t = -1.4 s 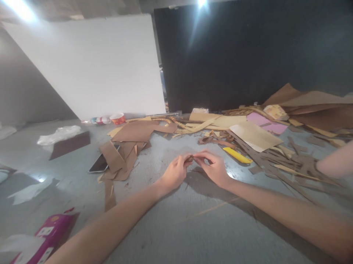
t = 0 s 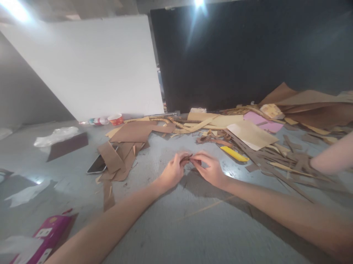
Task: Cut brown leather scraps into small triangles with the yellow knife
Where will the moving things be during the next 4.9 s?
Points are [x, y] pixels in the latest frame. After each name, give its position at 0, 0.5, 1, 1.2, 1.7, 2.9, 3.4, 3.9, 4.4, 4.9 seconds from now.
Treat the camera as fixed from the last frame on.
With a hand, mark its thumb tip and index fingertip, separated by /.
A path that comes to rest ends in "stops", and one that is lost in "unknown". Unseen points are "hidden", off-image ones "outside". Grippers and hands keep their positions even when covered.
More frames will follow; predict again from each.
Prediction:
brown leather strip: [185, 158] [185, 157] [185, 157] [186, 158] [186, 159] [185, 157] [156, 152] [154, 153] [157, 153] [183, 154]
small brown leather scrap: hidden hidden hidden hidden hidden hidden hidden [203, 146] [199, 146] [195, 147]
left hand: [183, 160]/[188, 155] [185, 160]/[187, 155] [185, 160]/[189, 156] [185, 161]/[189, 157] [186, 161]/[189, 157] [185, 160]/[188, 157] [178, 158]/[185, 153] [173, 154]/[178, 145] [169, 152]/[171, 150] [184, 156]/[187, 150]
right hand: [192, 161]/[189, 161] [192, 158]/[191, 160] [192, 158]/[191, 159] [191, 158]/[191, 159] [192, 158]/[191, 158] [191, 157]/[190, 159] [198, 150]/[196, 144] [200, 148]/[201, 148] [199, 149]/[195, 146] [195, 148]/[192, 147]

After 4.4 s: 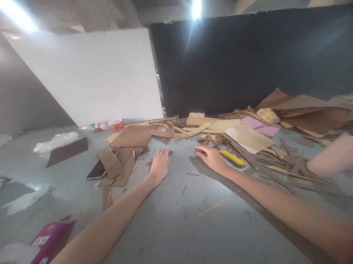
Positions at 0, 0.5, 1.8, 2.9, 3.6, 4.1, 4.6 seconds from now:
brown leather strip: [157, 157] [183, 158] [182, 176] stops
small brown leather scrap: [198, 150] [195, 151] hidden [193, 153] [190, 157] stops
left hand: [169, 156]/[171, 154] [184, 160]/[187, 155] [192, 160]/[193, 161] [193, 162]/[188, 160] [194, 163]/[187, 160] [194, 163]/[188, 156] [193, 163]/[189, 158]

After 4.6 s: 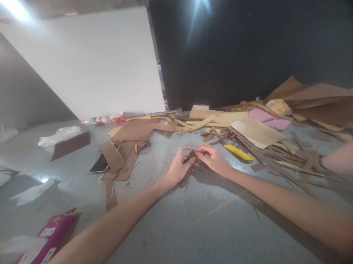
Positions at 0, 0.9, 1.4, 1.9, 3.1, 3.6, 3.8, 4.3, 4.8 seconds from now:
left hand: [197, 158]/[192, 152] [194, 155]/[188, 155] [196, 157]/[190, 157] [196, 160]/[191, 158] [195, 157]/[191, 156] [191, 153]/[190, 154] stops
right hand: [195, 153]/[194, 156] [196, 153]/[194, 156] [195, 154]/[196, 156] [194, 153]/[195, 159] [195, 154]/[194, 159] [194, 159]/[190, 149] [193, 157]/[190, 149] [195, 154]/[197, 153] [194, 154]/[196, 155]

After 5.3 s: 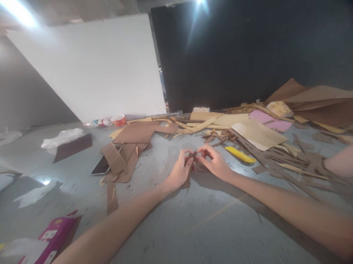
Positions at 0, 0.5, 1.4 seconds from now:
right hand: [197, 156]/[197, 155] [196, 157]/[195, 159] [197, 158]/[197, 163]

